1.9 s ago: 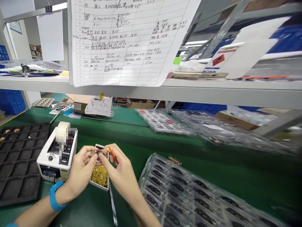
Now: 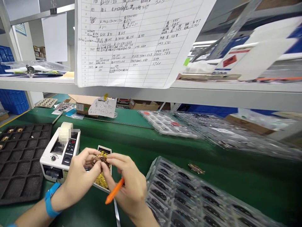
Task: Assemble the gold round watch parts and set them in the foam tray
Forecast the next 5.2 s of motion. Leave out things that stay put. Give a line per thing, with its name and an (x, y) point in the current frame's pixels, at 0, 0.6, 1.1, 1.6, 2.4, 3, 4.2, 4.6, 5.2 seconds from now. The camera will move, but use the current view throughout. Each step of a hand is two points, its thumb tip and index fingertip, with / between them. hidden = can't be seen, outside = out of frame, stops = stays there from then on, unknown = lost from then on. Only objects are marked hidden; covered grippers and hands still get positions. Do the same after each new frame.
orange plastic stick: (119, 185) (117, 175) (120, 174) (146, 174) (129, 165) (127, 165) (127, 148) (117, 149) (120, 152)
gold round watch case: (99, 161) (97, 158) (97, 161) (120, 153) (111, 170) (110, 167) (112, 143) hidden hidden
left hand: (100, 161)/(102, 158) (107, 161)/(100, 158) (91, 172)/(96, 160) (52, 173)/(52, 180) (105, 164)/(98, 172) (105, 163)/(100, 171) (51, 150)/(55, 144) (0, 146)/outside unknown
right hand: (108, 163)/(107, 163) (105, 157)/(109, 171) (102, 161)/(104, 172) (122, 159)/(121, 165) (118, 168)/(119, 175) (118, 167)/(119, 176) (119, 145)/(118, 150) (105, 145)/(108, 148) (118, 142)/(107, 152)

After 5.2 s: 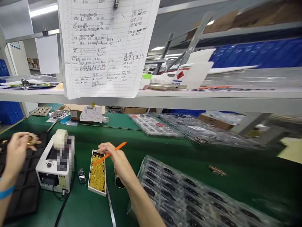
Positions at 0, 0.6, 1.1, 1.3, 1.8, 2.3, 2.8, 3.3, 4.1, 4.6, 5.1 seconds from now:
orange plastic stick: (109, 154) (111, 170) (108, 179) (112, 173) (118, 174) (131, 170) (123, 175) (104, 176) (107, 156) (173, 169) (170, 170)
gold round watch case: hidden (82, 151) (82, 150) (85, 152) (85, 153) (83, 155) (84, 159) (90, 159) (86, 151) (91, 157) (94, 162)
clear plastic tray of black dials: (191, 199) (191, 199) (191, 199) (191, 199) (191, 199) (191, 199) (191, 199) (191, 199) (191, 199) (187, 225) (180, 217)
right hand: (107, 144)/(98, 155) (96, 164)/(88, 160) (96, 169)/(88, 165) (99, 163)/(93, 158) (104, 163)/(97, 158) (115, 158)/(106, 154) (111, 164)/(101, 163) (97, 162)/(93, 158) (112, 160)/(109, 161) (170, 173)/(173, 171) (169, 174)/(170, 170)

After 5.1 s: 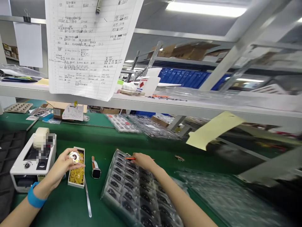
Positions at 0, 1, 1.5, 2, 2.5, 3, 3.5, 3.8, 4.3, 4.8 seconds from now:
orange plastic stick: (132, 158) (132, 154) (133, 164) (133, 162) (103, 146) (90, 154) (89, 157) (82, 159) (80, 157) (84, 175)
gold round watch case: (75, 157) (70, 153) (73, 154) (73, 155) (69, 153) (72, 156) (73, 156) (70, 155) (71, 154) (65, 160)
clear plastic tray of black dials: (137, 192) (133, 189) (140, 202) (139, 199) (129, 174) stops
dark round watch dial: hidden hidden hidden hidden (88, 145) (72, 157) (73, 156) (70, 154) hidden hidden
left hand: (76, 162)/(78, 151) (70, 156)/(74, 147) (74, 156)/(77, 148) (72, 156)/(76, 147) (70, 158)/(73, 142) (69, 161)/(76, 146) (72, 162)/(77, 147) (74, 156)/(74, 150) (71, 156)/(74, 158) (73, 160)/(67, 163)
right hand: (132, 161)/(132, 158) (132, 158)/(135, 156) (135, 166)/(133, 165) (134, 163)/(134, 162) (91, 145)/(91, 149) (76, 154)/(76, 162) (78, 154)/(77, 159) (76, 156)/(75, 159) (76, 154)/(74, 156) (75, 159)/(71, 157)

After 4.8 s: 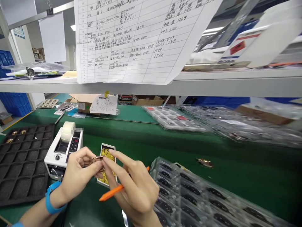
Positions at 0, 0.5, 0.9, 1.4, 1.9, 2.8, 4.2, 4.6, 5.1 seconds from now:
orange plastic stick: (124, 185) (122, 185) (123, 188) (120, 186) (126, 185) (141, 171) (136, 162) (133, 163) (131, 163)
gold round watch case: (96, 161) (98, 161) (99, 164) (99, 159) (97, 162) (112, 149) (108, 161) stops
left hand: (106, 162)/(98, 165) (102, 163)/(107, 157) (100, 165)/(109, 156) (101, 159)/(103, 156) (107, 165)/(102, 164) (89, 175)/(93, 168) (105, 163)/(100, 173) (104, 163)/(100, 171) (101, 161)/(97, 168)
right hand: (108, 162)/(103, 159) (107, 161)/(105, 161) (108, 164)/(103, 163) (110, 162)/(108, 161) (107, 163)/(107, 176) (112, 157)/(113, 163) (117, 161)/(116, 171) (114, 161)/(116, 172) (113, 160)/(115, 170)

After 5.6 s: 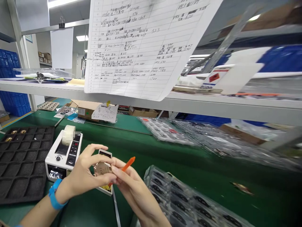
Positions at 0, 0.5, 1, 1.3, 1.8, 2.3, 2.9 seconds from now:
orange plastic stick: (124, 169) (118, 147) (123, 146) (124, 160) outside outside hidden
gold round watch case: (102, 170) (112, 152) (117, 143) (123, 147) stops
clear plastic tray of black dials: (196, 204) (196, 204) (196, 204) (196, 204) outside outside outside
left hand: (111, 175)/(116, 166) (86, 160)/(89, 143) (81, 155)/(83, 142) (60, 140)/(61, 132) (91, 181)/(94, 173) (95, 203)/(100, 188) outside
right hand: (110, 165)/(108, 171) (111, 146)/(113, 149) (117, 146)/(120, 143) (119, 162)/(121, 163) outside outside outside

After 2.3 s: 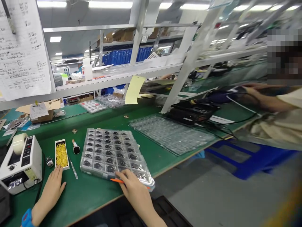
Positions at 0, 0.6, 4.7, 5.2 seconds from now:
orange plastic stick: (122, 182) (163, 172) hidden hidden
left hand: (63, 181)/(63, 169) (89, 181)/(86, 177) outside unknown
right hand: (121, 179)/(115, 175) (150, 167)/(147, 162) unknown

